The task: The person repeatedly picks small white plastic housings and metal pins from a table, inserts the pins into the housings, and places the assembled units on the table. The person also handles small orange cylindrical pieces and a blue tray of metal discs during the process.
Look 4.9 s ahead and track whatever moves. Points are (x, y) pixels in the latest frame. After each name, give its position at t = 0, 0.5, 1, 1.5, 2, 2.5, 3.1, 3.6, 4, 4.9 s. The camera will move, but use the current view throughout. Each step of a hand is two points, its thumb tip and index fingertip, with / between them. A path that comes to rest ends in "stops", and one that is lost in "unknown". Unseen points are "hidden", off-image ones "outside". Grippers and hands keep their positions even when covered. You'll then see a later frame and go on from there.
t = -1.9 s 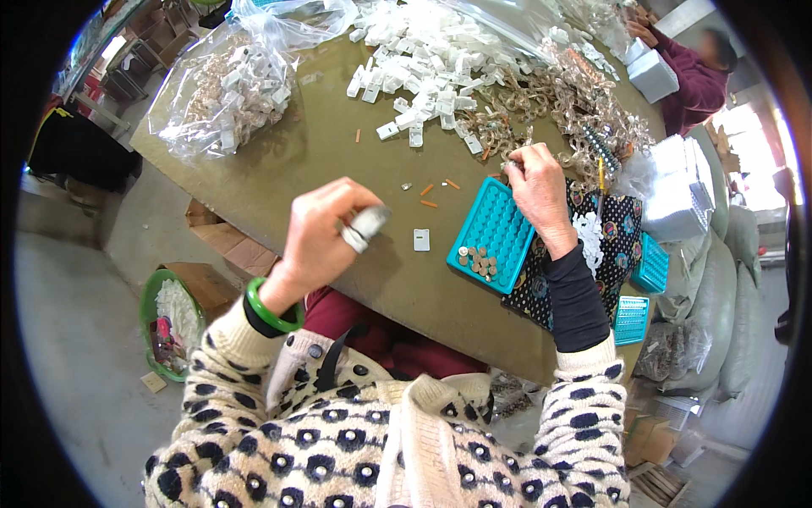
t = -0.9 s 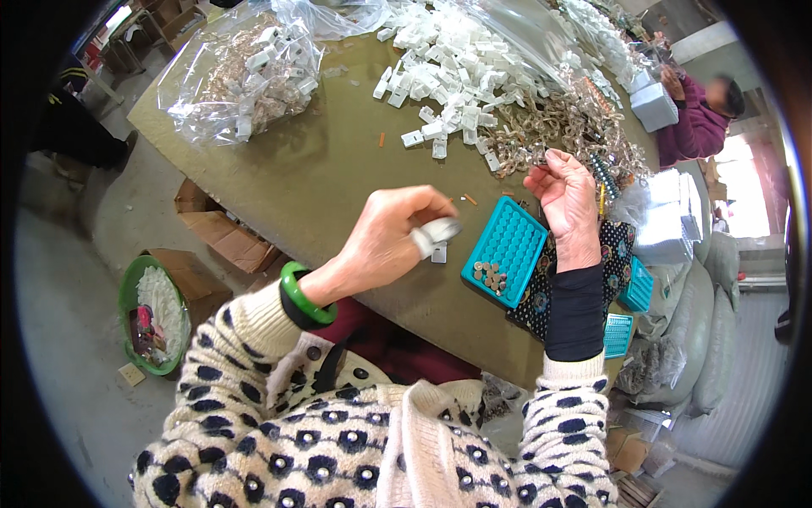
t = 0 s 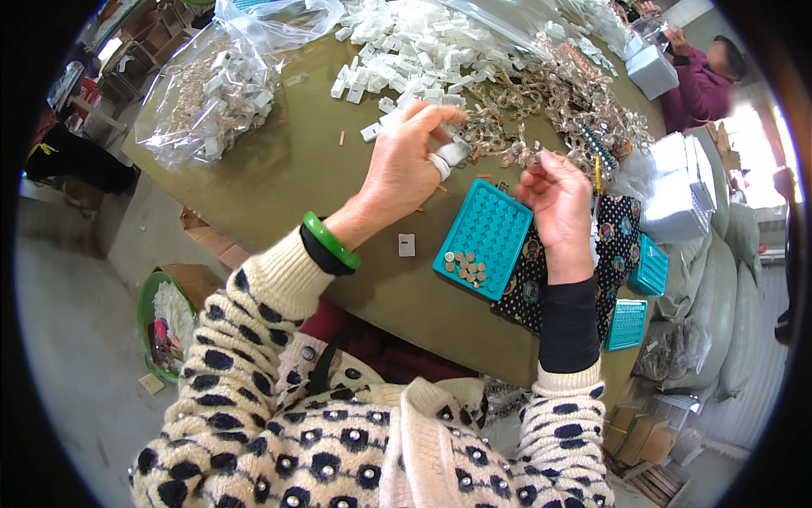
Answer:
coiled copper wire with small circuit board: (527, 156) (501, 165) (488, 170) (467, 190) (483, 191) (489, 194) (487, 197) (484, 198) (478, 194) (491, 172)
left hand: (454, 151)/(457, 116) (496, 178)/(498, 159) (469, 181)/(472, 171) (454, 201)/(460, 189) (456, 203)/(467, 189) (467, 205)/(477, 192) (476, 206)/(479, 198) (457, 213)/(459, 198) (456, 209)/(463, 196) (450, 167)/(484, 121)
right hand: (546, 151)/(540, 155) (533, 157)/(521, 161) (525, 162)/(518, 163) (500, 168)/(499, 168) (519, 157)/(511, 165) (511, 163)/(505, 171) (500, 163)/(496, 170) (495, 161)/(492, 170) (483, 159)/(483, 168) (522, 150)/(523, 147)

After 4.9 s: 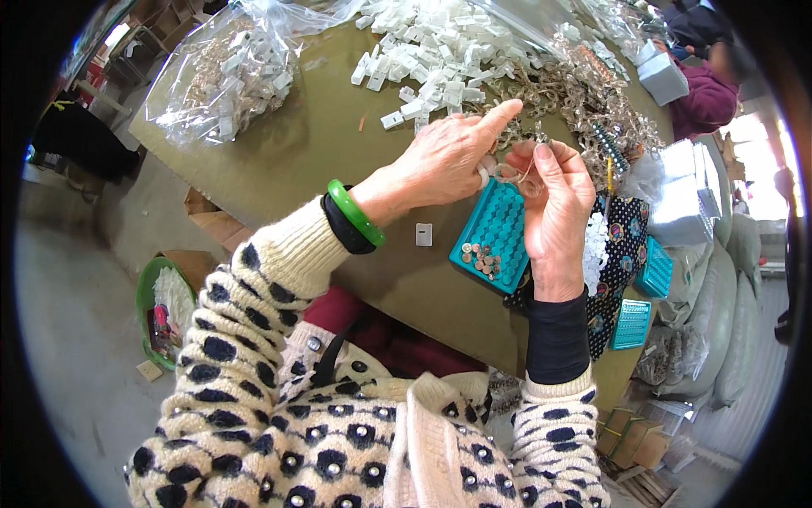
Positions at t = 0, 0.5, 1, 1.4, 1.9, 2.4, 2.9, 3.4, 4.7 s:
coiled copper wire with small circuit board: (511, 166) (524, 174) (493, 199) (459, 242) (433, 287) (404, 314) (472, 295) (493, 297) (459, 320)
white hinged plastic housing: (392, 121) (392, 121) (392, 121) (392, 121) (392, 121) (392, 121) (399, 120) (405, 119) (434, 242)
left hand: (470, 160)/(506, 116) (510, 153)/(502, 158) (474, 193)/(476, 195) (431, 225)/(439, 232) (410, 281)/(417, 287) (384, 292)/(391, 307) (410, 129)/(408, 124) (404, 133)/(411, 115) (416, 271)/(424, 240)
right hand: (543, 147)/(544, 144) (507, 175)/(523, 167) (482, 208)/(503, 198) (460, 247)/(466, 241) (449, 285)/(455, 287) (415, 325)/(417, 324) (475, 303)/(480, 293) (498, 276)/(498, 266) (454, 267)/(458, 266)

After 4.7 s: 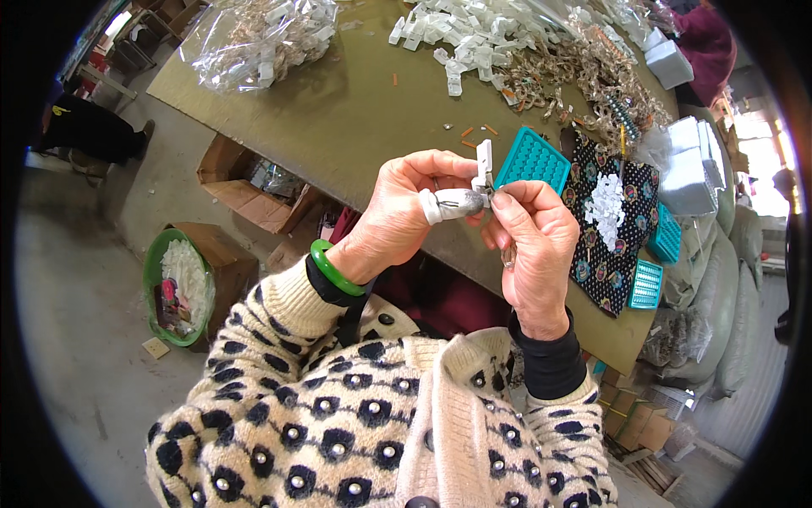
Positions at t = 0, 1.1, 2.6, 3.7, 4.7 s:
coiled copper wire with small circuit board: (507, 248) hidden (470, 257) hidden hidden
white hinged plastic housing: (485, 169) (471, 167) (478, 203) (512, 192) (517, 204)
left hand: (466, 198)/(473, 170) (463, 174)/(474, 165) (476, 215)/(474, 205) (504, 213)/(508, 188) (507, 223)/(509, 202)
right hand: (502, 195)/(504, 196) (494, 198)/(502, 193) (532, 206)/(535, 202) (535, 216)/(540, 211) (521, 217)/(526, 210)

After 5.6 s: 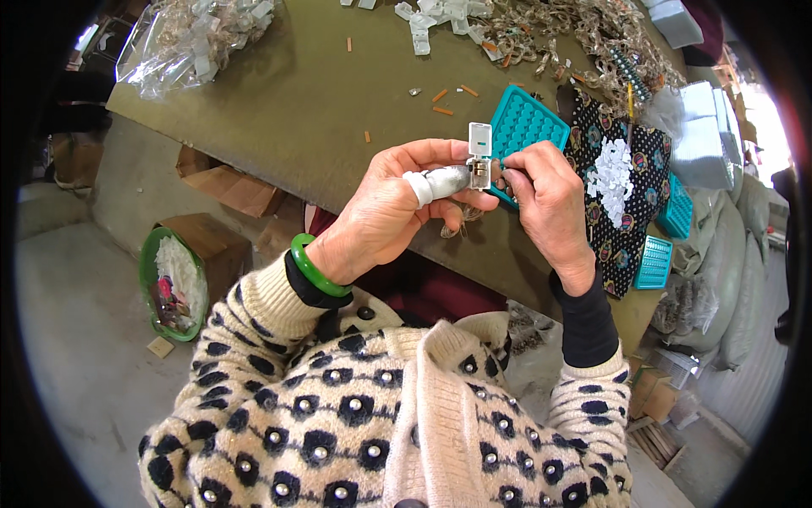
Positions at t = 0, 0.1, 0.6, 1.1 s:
coiled copper wire with small circuit board: (468, 212) (471, 213) (464, 229) hidden
white hinged plastic housing: (480, 156) (483, 155) (493, 162) (492, 169)
small metal button cell: (502, 169) (505, 169) (505, 171) (485, 184)
left hand: (457, 165)/(473, 152) (460, 166)/(477, 151) (468, 178)/(482, 158) (463, 189)/(475, 168)
right hand: (511, 172)/(512, 160) (513, 170)/(516, 160) (508, 174)/(519, 168) (491, 191)/(504, 169)

